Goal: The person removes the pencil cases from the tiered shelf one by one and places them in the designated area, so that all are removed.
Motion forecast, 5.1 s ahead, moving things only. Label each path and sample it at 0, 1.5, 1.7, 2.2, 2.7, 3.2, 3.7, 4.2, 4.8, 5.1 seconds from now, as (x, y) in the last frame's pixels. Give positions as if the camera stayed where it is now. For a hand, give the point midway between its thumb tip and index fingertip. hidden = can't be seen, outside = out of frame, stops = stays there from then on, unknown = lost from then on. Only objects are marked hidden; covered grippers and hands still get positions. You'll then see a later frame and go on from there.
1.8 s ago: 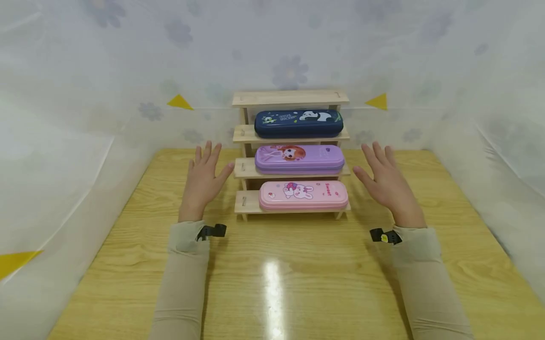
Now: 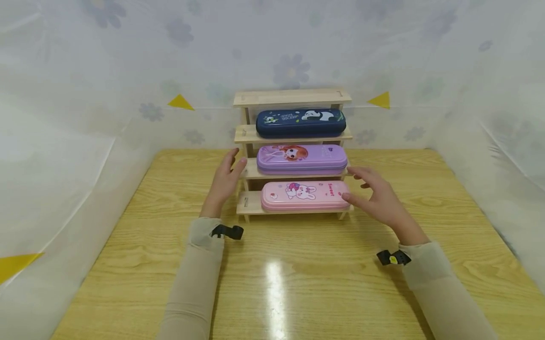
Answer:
pink bunny pencil case: (306, 195) (305, 194) (306, 195) (320, 199) (343, 196) (373, 198) (401, 196) (415, 188) (402, 172) (392, 164)
right hand: (348, 183) (335, 197) (335, 196) (349, 196) (376, 197) (407, 201) (438, 200) (453, 193) (435, 176) (421, 167)

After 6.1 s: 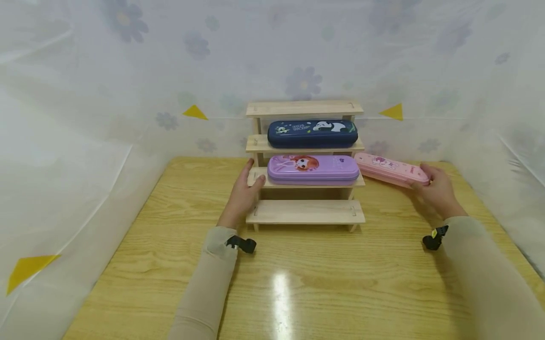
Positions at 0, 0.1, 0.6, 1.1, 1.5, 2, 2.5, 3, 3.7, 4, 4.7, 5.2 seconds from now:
right hand: (419, 171) (419, 174) (418, 169) (415, 168) (402, 171) (391, 171) (373, 168) (360, 167) (352, 168) (350, 170) (348, 170) (354, 169)

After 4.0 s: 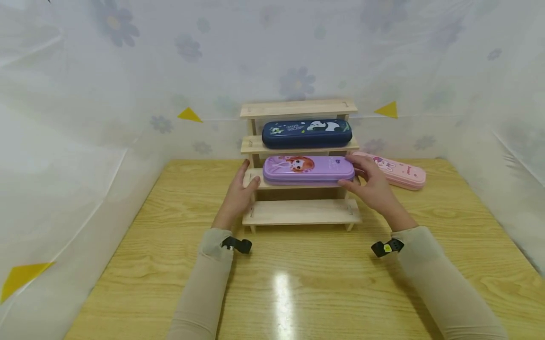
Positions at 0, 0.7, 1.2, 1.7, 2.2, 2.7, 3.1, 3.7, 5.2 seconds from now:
purple cartoon girl pencil case: (308, 169) (308, 169) (316, 171) (328, 172) (347, 172) (367, 174) (387, 175) (413, 180) (391, 186)
right hand: (345, 169) (343, 169) (350, 169) (364, 169) (386, 171) (406, 175) (428, 179) (457, 185) (425, 189)

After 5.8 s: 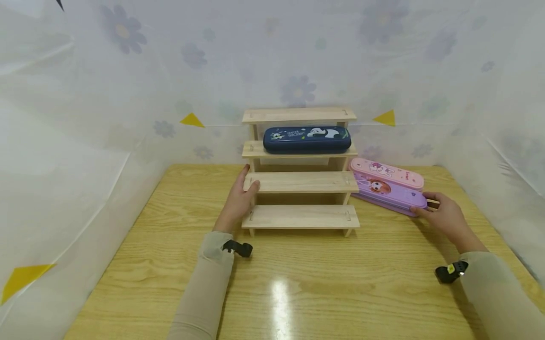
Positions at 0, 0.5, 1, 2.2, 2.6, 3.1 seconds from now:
right hand: (419, 200) (427, 194) (426, 189) (393, 169) (370, 163) (358, 148)

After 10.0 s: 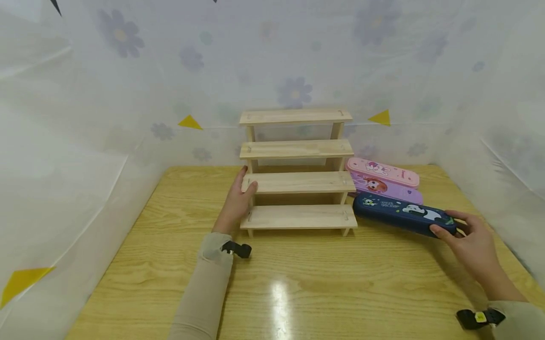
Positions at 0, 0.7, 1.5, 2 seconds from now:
right hand: (442, 217) (428, 221) (431, 212) (416, 197)

